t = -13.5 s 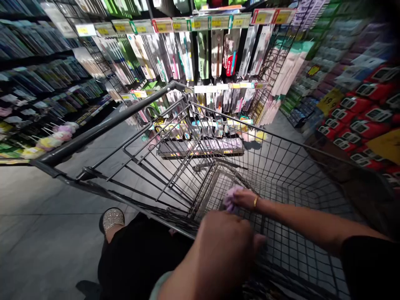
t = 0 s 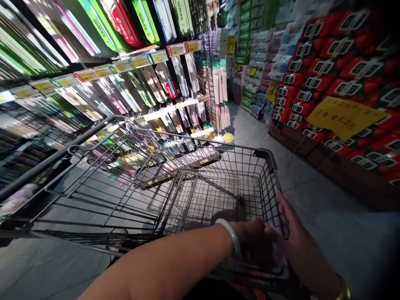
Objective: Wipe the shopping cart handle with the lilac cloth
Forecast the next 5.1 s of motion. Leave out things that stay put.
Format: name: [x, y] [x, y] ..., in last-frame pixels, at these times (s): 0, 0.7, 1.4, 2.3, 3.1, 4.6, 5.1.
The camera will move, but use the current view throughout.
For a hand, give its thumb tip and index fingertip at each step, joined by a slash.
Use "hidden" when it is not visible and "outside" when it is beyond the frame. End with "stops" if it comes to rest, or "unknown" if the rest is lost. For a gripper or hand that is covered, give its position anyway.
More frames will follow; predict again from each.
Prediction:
lilac cloth: hidden [247, 221] [238, 250] [236, 212] [196, 245] hidden [281, 291]
dark wire shopping cart: [184, 192] [176, 192] [180, 201] [187, 197] [155, 257] [220, 274] [230, 297]
right hand: [267, 225]/[280, 194] [243, 248]/[248, 199] [234, 255]/[221, 244] [231, 218]/[230, 205] [192, 250]/[188, 235] unknown

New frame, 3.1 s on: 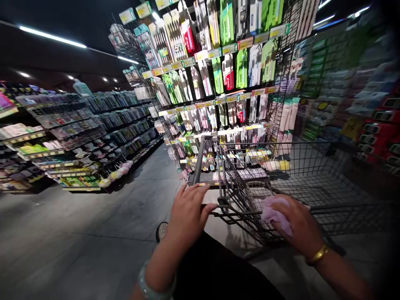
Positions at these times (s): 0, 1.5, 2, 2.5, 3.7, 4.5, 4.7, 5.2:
lilac cloth: [276, 213] hidden [367, 231] [294, 183] [272, 167] [358, 192] [363, 196] [389, 247]
dark wire shopping cart: [275, 187] [317, 208] [331, 206] [322, 198] [304, 189] [325, 181] [336, 182] [375, 212]
left hand: [216, 205]/[216, 190] [276, 192]/[260, 204] [284, 199]/[270, 213] [305, 212]/[293, 225] [286, 188]/[276, 201] [288, 219]/[273, 210] [327, 248]/[308, 230] [354, 234]/[357, 223]

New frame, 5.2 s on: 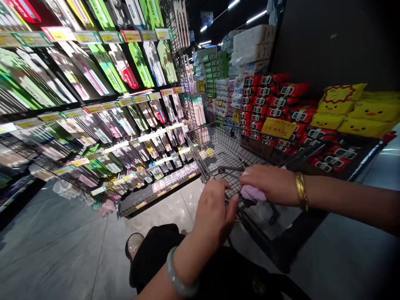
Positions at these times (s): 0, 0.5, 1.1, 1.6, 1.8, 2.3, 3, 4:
lilac cloth: [252, 193] [272, 196] [304, 179] [300, 179] [299, 179] [272, 136] [246, 154] [229, 162]
dark wire shopping cart: [241, 177] [248, 178] [259, 177] [253, 175] [244, 171] [222, 171] [209, 176] [186, 176]
left hand: [235, 199]/[235, 190] [245, 199]/[237, 197] [268, 211]/[251, 208] [286, 208]/[265, 204] [290, 206]/[272, 202] [206, 194]/[195, 194] [201, 197]/[186, 205] [185, 202]/[174, 209]
right hand: [257, 190]/[251, 191] [270, 191]/[263, 194] [303, 182]/[293, 185] unknown

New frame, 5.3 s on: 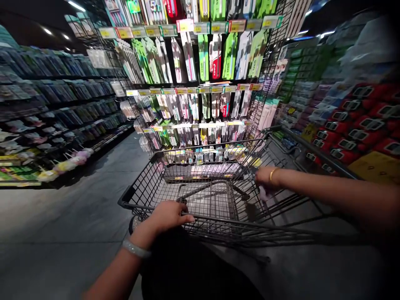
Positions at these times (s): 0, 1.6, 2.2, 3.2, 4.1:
lilac cloth: [262, 187] [252, 170] [250, 184] [250, 166] [245, 181]
dark wire shopping cart: [216, 190] [234, 184] [224, 187] [210, 185] [209, 181]
left hand: [195, 218]/[186, 215] [249, 179]/[251, 175] [252, 187]/[251, 182] [251, 166]/[250, 165] [248, 176]/[245, 178]
right hand: [259, 191]/[261, 190] [274, 143]/[272, 149] [270, 145]/[268, 151] [256, 146]/[255, 151] [251, 144]/[251, 147]

